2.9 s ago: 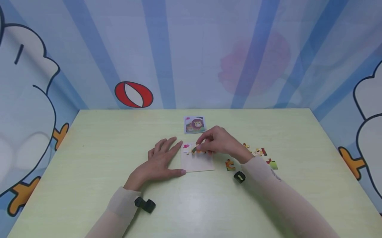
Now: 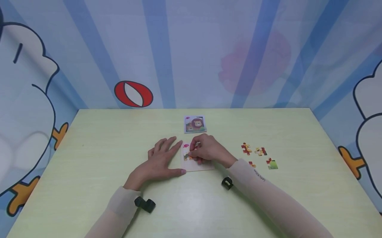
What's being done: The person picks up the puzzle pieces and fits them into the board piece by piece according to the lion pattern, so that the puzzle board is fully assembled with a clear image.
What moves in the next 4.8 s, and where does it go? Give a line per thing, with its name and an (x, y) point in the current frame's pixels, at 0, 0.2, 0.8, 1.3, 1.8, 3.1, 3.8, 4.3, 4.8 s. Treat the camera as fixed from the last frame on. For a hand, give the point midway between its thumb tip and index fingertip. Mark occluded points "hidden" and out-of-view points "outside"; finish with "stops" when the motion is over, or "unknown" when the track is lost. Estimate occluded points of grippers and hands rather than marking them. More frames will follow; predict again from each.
puzzle piece with red lion mane: (247, 149) (247, 149) (247, 149) hidden hidden (247, 146) (240, 141) (225, 143) (212, 146)
right hand: (190, 151) (190, 151) (189, 150) (200, 143) (221, 138) (240, 144) (235, 140) (221, 140) (208, 143)

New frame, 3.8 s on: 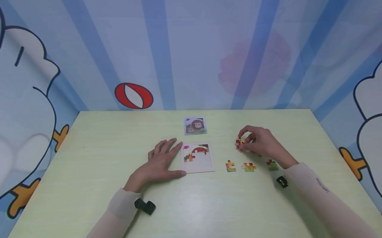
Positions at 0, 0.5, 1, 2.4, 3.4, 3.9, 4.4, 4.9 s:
puzzle piece with red lion mane: (240, 143) (225, 144) (212, 147) (198, 154) stops
right hand: (235, 141) (221, 142) (208, 144) (194, 152) (194, 151) (201, 145) (216, 142) (231, 140)

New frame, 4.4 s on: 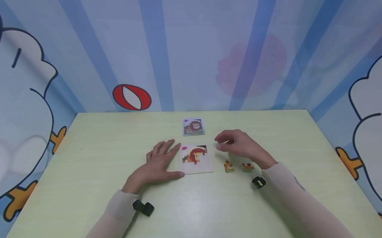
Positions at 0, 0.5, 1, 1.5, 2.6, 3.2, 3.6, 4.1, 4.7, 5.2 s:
puzzle piece with yellow lion face: (259, 153) (259, 153) (259, 153) (259, 153) (258, 148) (248, 143) (239, 145) (230, 144) (219, 146) (209, 151)
right hand: (214, 142) (229, 141) (242, 143) (249, 146) (250, 147) (242, 141) (233, 141) (227, 142) (217, 142) (210, 146)

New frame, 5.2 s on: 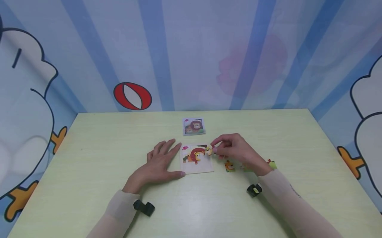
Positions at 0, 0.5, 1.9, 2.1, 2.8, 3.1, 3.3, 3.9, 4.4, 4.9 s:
puzzle piece with yellow lion face: (209, 150) (205, 156) stops
right hand: (210, 146) (205, 150) (203, 152) (203, 152) (204, 152) (211, 151) (216, 150) (225, 156) (227, 161) (226, 162)

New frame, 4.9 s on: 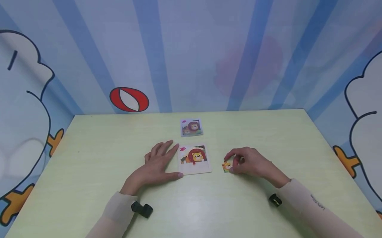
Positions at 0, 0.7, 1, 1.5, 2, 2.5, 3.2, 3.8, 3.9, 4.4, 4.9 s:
corner puzzle piece with orange cub: (228, 166) (228, 167) (229, 164) (223, 158) (214, 155) (203, 156) (191, 160) (186, 164) stops
right hand: (224, 162) (225, 162) (226, 159) (220, 152) (212, 150) (201, 150) (190, 154) (186, 159) stops

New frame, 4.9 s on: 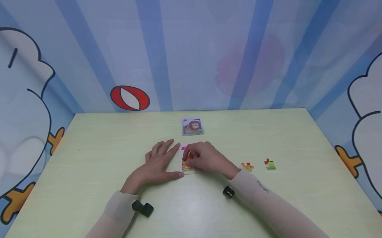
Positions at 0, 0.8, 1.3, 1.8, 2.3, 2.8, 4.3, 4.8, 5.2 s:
orange, red and green edge puzzle piece: (247, 167) (247, 167) (247, 167) (247, 167) (247, 167) (247, 167) (231, 157) (219, 153) (211, 154)
right hand: (186, 158) (205, 150) (222, 152) (234, 156) (239, 161) (240, 164) (226, 153) (216, 149) (210, 150)

